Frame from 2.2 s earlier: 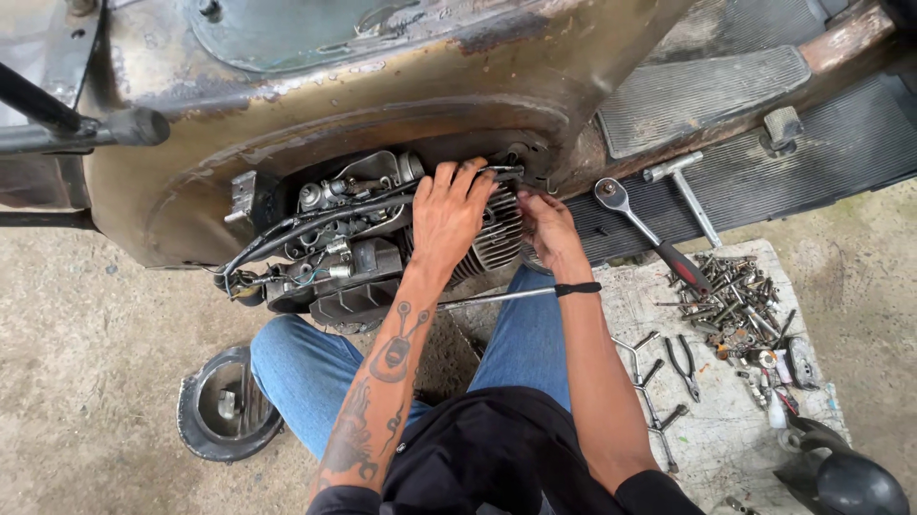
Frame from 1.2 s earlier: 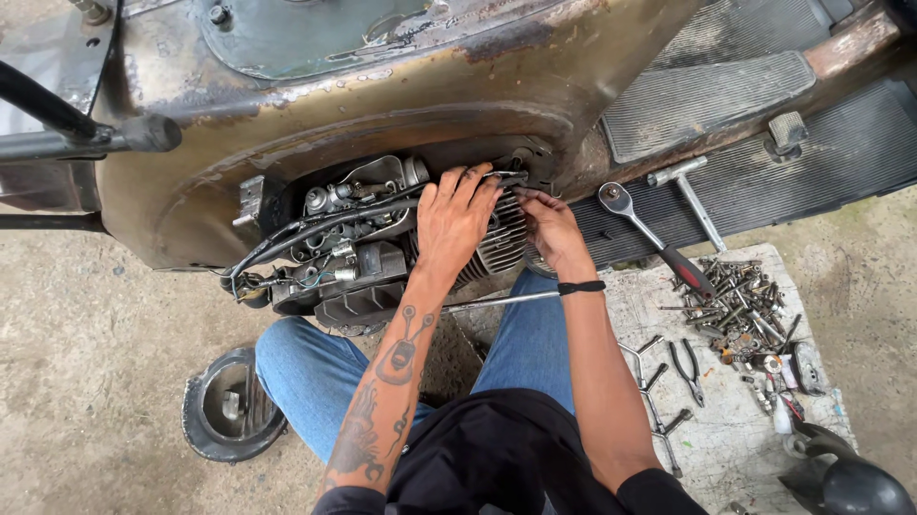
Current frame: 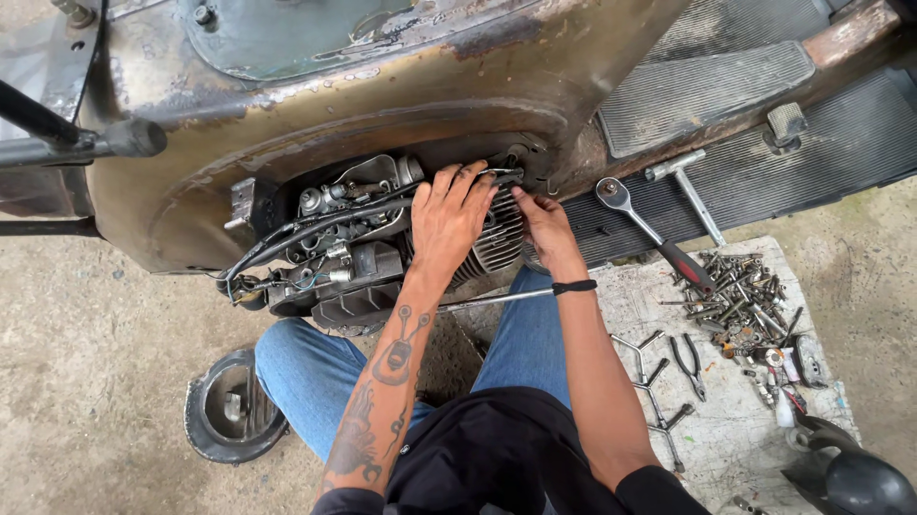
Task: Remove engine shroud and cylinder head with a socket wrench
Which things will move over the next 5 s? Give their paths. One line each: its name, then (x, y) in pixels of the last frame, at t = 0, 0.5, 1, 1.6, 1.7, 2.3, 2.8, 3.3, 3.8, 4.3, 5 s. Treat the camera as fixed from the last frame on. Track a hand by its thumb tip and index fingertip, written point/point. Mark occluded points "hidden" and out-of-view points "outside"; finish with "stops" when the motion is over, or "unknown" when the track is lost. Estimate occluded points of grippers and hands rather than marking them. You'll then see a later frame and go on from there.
small chrome socket: hidden hidden hidden (513, 195) (523, 196) (603, 220) (595, 212) stops
right hand: (514, 192)/(513, 199) (511, 189)/(511, 195) (513, 192)/(514, 188) (522, 194)/(522, 197) (531, 194)/(528, 199) (621, 211)/(613, 221) (600, 205)/(608, 195) (594, 213)/(602, 212) (580, 241)/(564, 220) (531, 308)/(517, 309) (557, 257)/(553, 238)

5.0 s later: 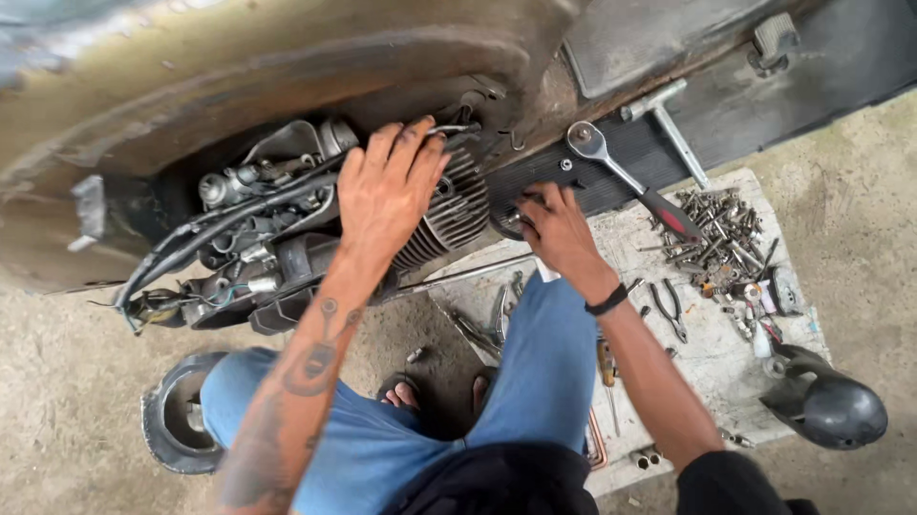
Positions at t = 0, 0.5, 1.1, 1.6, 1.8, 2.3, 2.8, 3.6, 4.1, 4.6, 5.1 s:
ratchet wrench with red and black handle: (638, 187) (638, 187) (638, 187) (638, 187) (638, 187) (638, 187) (638, 187) (649, 190) (531, 289) (543, 280) (533, 291)
chrome socket with stepped body: (516, 217) (521, 246) (452, 239) (448, 227) (445, 230) (454, 216) (454, 219) (468, 214) (474, 211) stops
left hand: (447, 146)/(438, 137) (434, 180)/(430, 168) (403, 177)/(399, 166) (400, 170)/(395, 164) (401, 172)/(396, 166) (404, 171)/(399, 165) (409, 170)/(402, 163) (412, 174)/(406, 158) (465, 217)/(467, 198) (473, 215)/(468, 198) (473, 216)/(473, 192)
right hand: (526, 220)/(519, 199) (534, 209)/(515, 204) (472, 213)/(461, 191) (475, 213)/(471, 186) (471, 211)/(468, 189) (475, 191)/(491, 217) (469, 195)/(486, 221) (605, 162)/(620, 162) (526, 183)/(512, 220) (512, 178)/(500, 212) (507, 179)/(497, 231)

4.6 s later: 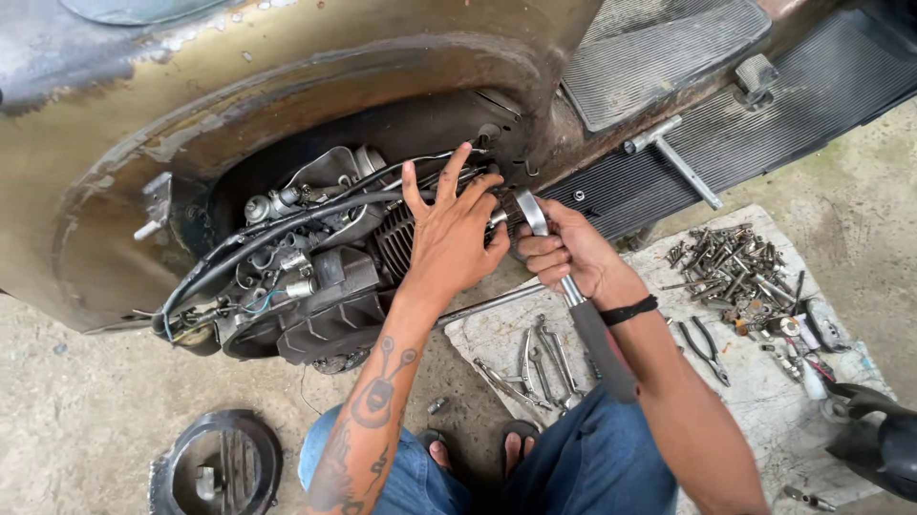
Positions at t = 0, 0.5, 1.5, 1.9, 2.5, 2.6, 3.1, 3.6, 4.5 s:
ratchet wrench with red and black handle: (573, 296) (565, 302) (558, 306) (556, 285) (548, 281) (571, 304) (557, 288) (540, 272) (568, 288)
right hand: (534, 199)/(524, 231) (530, 194)/(524, 245) (526, 271)/(527, 246) (534, 254)/(538, 205) (532, 257)/(539, 206) (529, 250)/(535, 208) (532, 259)/(536, 210) (530, 266)/(536, 213) (512, 259)/(531, 244)

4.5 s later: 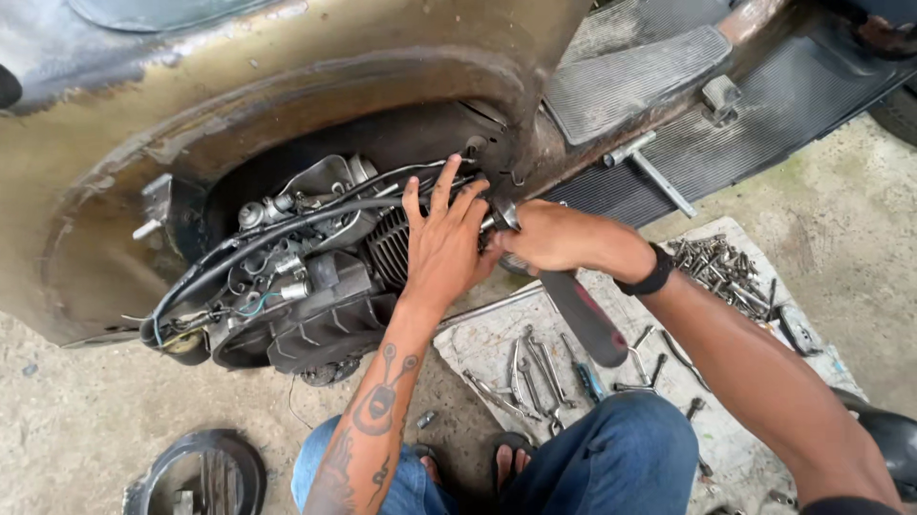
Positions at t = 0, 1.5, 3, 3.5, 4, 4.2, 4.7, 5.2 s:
ratchet wrench with red and black handle: (556, 280) (535, 275) (559, 295) (553, 300) (531, 272) (560, 292) (552, 300) (530, 270)
right hand: (502, 256)/(519, 243) (513, 264)/(521, 222) (511, 267)/(535, 260) (510, 260)/(532, 247) (508, 258)/(521, 247) (518, 255)/(535, 275) (519, 255)/(529, 256) (508, 266)/(526, 266)

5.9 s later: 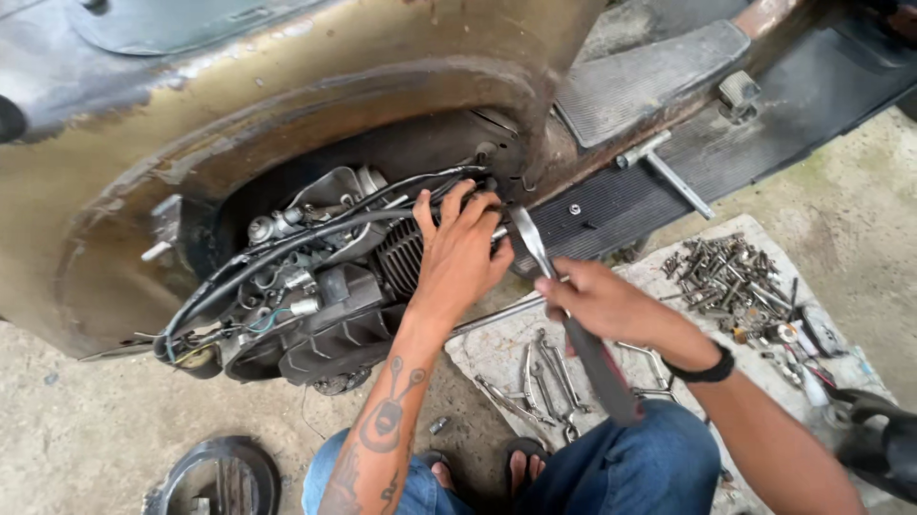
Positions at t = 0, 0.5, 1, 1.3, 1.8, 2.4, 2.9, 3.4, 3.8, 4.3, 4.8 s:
ratchet wrench with red and black handle: (567, 310) (559, 312) (552, 289) (569, 310) (562, 294) (569, 299) (574, 296) (554, 293) (576, 305) (654, 233) (617, 251)
chrome socket with stepped body: (499, 232) (503, 240) (502, 234) (501, 234) (506, 235) hidden hidden (512, 239) (516, 248) (497, 237) (504, 232)
left hand: (506, 245)/(496, 230) (507, 247)/(496, 236) (509, 246)/(496, 232) (505, 241)/(497, 230) (508, 245)/(496, 230) (491, 238)/(491, 215) (498, 234)/(495, 218) (522, 253)/(527, 222) (520, 263)/(528, 238) (511, 247)/(513, 224) (496, 235)/(504, 207)
right hand: (542, 278)/(548, 289) (534, 297)/(541, 289) (530, 283)/(533, 294) (533, 263)/(534, 279) (533, 268)/(535, 278) (532, 268)/(532, 278) (537, 265)/(538, 277) (563, 247)/(534, 263) (575, 239)/(547, 271) (592, 207)/(606, 201) (566, 212)/(574, 191)

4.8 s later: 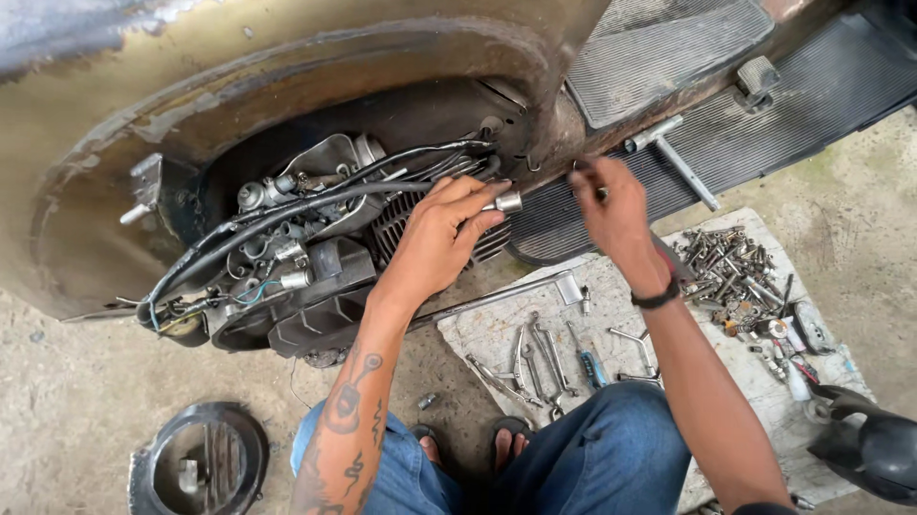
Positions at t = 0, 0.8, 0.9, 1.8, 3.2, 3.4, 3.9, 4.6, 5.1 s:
left hand: (498, 204)/(508, 175) (471, 189)/(480, 180) (470, 187)/(481, 179) (454, 189)/(472, 184) (457, 194)/(477, 189) stops
right hand: (571, 185)/(581, 163) (504, 203)/(508, 197) (502, 200)/(507, 202) (505, 203)/(509, 223) (505, 207)/(510, 213) (502, 198)/(510, 223) (498, 206)/(511, 224) (502, 209)/(505, 206) (530, 192)/(525, 208)

